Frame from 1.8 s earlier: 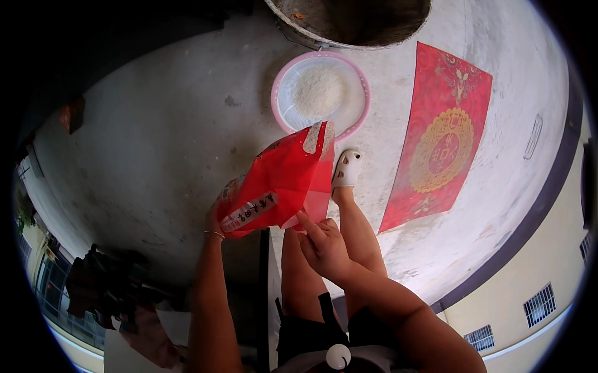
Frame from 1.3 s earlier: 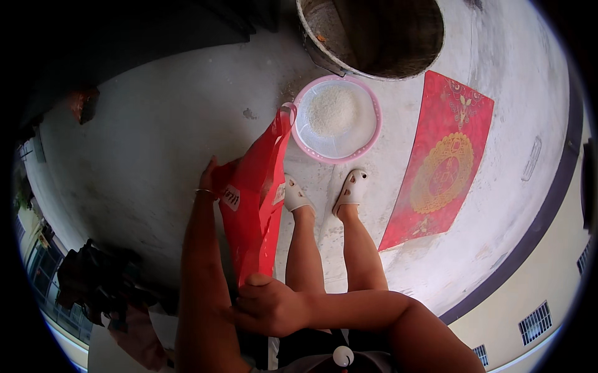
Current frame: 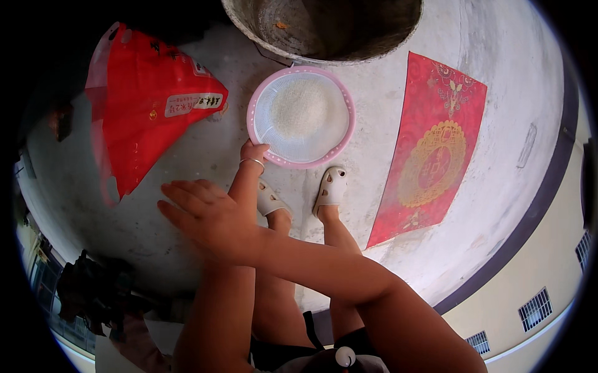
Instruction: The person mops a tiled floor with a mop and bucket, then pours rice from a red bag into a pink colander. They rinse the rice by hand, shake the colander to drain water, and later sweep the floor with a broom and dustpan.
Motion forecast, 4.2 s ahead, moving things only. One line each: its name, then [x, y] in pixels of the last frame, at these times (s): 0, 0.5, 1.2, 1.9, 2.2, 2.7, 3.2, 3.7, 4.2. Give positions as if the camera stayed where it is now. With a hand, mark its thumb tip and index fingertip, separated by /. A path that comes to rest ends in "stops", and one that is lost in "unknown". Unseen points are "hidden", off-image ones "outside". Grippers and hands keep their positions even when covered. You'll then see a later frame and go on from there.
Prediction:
pink and white colander with rice: [301, 117] [398, 281] hidden hidden hidden hidden hidden hidden hidden
left hand: [264, 145]/[261, 137] [229, 237]/[227, 218] [227, 15]/[222, 8] [224, 8]/[218, 14] [238, 13]/[230, 15] outside outside outside outside
right hand: [196, 218]/[173, 196] [387, 165]/[387, 147] [424, 30]/[422, 27] [437, 25]/[430, 9] [458, 23]/[452, 10] [457, 20]/[454, 7] [459, 17]/[455, 2] [458, 20]/[451, 4] [452, 16]/outside

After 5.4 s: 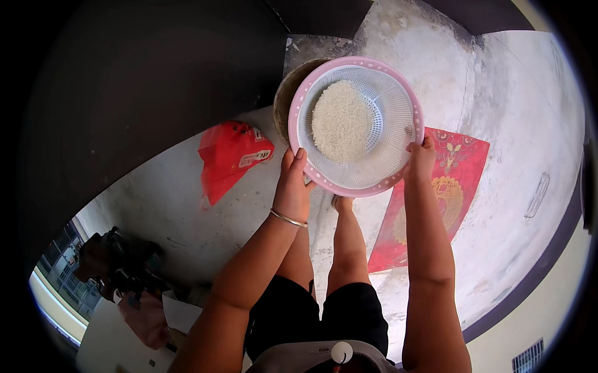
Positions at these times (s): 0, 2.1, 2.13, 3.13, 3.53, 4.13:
pink and white colander with rice: [356, 126] [339, 138] [338, 138] [330, 139] [319, 144] [323, 135]
left hand: [276, 141]/[284, 135] [299, 183]/[302, 167] [300, 184]/[302, 168] [294, 186]/[295, 169] [289, 188]/[290, 176] [294, 187]/[294, 173]
right hand: [398, 145]/[403, 130] [320, 159]/[311, 140] [323, 151]/[315, 133] [373, 139]/[365, 127] [392, 159]/[386, 150] [350, 158]/[346, 150]

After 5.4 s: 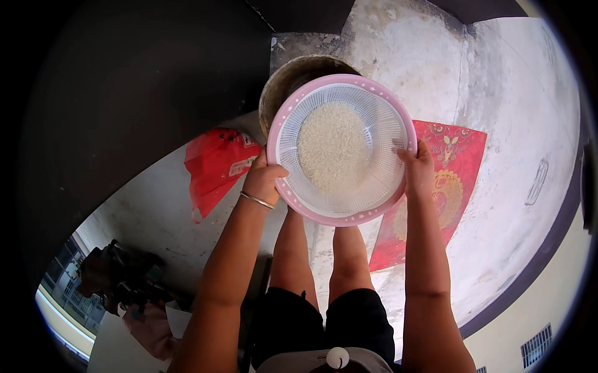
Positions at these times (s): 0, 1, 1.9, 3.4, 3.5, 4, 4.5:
pink and white colander with rice: [342, 149] [308, 139] [328, 134] [331, 143] [326, 143] [330, 151] [324, 156]
left hand: [283, 171]/[287, 138] [246, 136]/[258, 126] [246, 137]/[263, 132] [275, 188]/[273, 168] [272, 189]/[270, 170] [274, 198]/[273, 177] [270, 204]/[269, 184]
right hand: [400, 148]/[401, 140] [389, 151]/[393, 133] [385, 156]/[399, 136] [317, 176]/[304, 162] [329, 150]/[317, 135] [307, 151]/[300, 125] [319, 154]/[307, 130]

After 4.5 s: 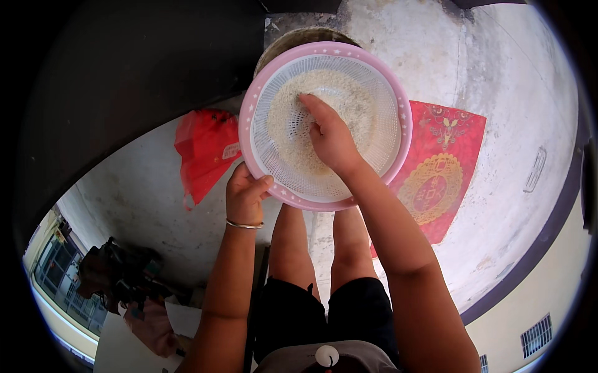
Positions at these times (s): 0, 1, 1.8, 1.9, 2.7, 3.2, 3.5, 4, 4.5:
pink and white colander with rice: [325, 126] [332, 130] [327, 127] [327, 126] [326, 126] [342, 134] [330, 136] [290, 147] [302, 152]
left hand: [267, 179]/[265, 158] [273, 184]/[273, 164] [272, 183]/[269, 162] [272, 183]/[269, 162] [272, 186]/[267, 167] [286, 192]/[281, 172] [276, 195]/[273, 173] [243, 209]/[238, 191] [253, 213]/[250, 194]
right hand: [319, 124]/[306, 98] [337, 134]/[327, 108] [351, 155]/[340, 141] [371, 139]/[361, 122] [351, 141]/[348, 132] [328, 125]/[331, 121] [331, 141]/[333, 136] [400, 76]/[404, 71] [329, 128]/[330, 125]

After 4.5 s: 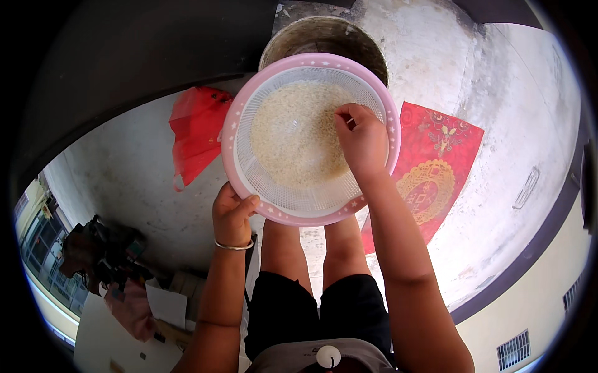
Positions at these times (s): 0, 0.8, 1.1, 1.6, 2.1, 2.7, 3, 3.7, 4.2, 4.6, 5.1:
pink and white colander with rice: [311, 139] [327, 144] [323, 144] [315, 141] [344, 105] [320, 111] [321, 110] [329, 106] [344, 108] [314, 102] [375, 113]
left hand: [254, 199]/[251, 178] [267, 199]/[266, 181] [265, 198]/[263, 180] [258, 195]/[256, 178] [250, 153]/[258, 122] [255, 122]/[266, 108] [255, 113]/[269, 104] [255, 114]/[266, 106] [260, 116]/[277, 114] [234, 114]/[255, 110] [291, 135]/[300, 126]
right hand: [342, 118]/[343, 115] [344, 123]/[347, 118] [361, 126]/[357, 126] [352, 149]/[353, 132] [402, 164]/[407, 142] [385, 153]/[387, 128] [385, 150]/[385, 128] [392, 139]/[392, 122] [403, 140]/[404, 124] [385, 140]/[391, 123] [416, 139]/[419, 123]

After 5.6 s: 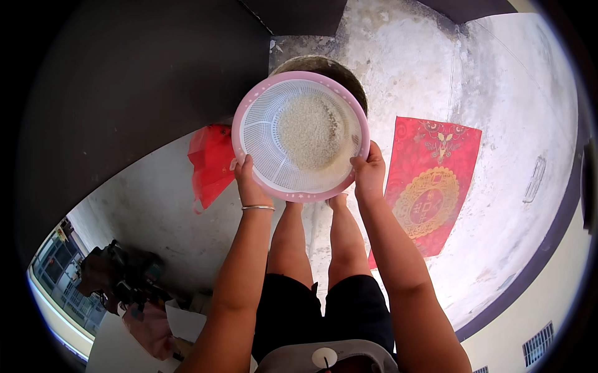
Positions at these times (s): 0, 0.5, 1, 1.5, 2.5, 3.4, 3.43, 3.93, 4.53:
pink and white colander with rice: [301, 136] [350, 127] [319, 130] [316, 145] [327, 151] [322, 145] [321, 145] [327, 144] [415, 193]
left hand: [245, 154]/[257, 145] [279, 166]/[287, 150] [268, 166]/[265, 157] [281, 188]/[280, 185] [290, 198]/[289, 193] [287, 199]/[284, 194] [287, 199]/[285, 194] [293, 198]/[292, 193] [372, 233]/[369, 215]
right hand: [366, 157]/[367, 141] [396, 149]/[401, 139] [373, 149]/[375, 134] [368, 158]/[371, 135] [357, 138]/[354, 118] [365, 159]/[360, 140] [363, 159]/[360, 138] [321, 192]/[313, 171] [425, 236]/[430, 222]

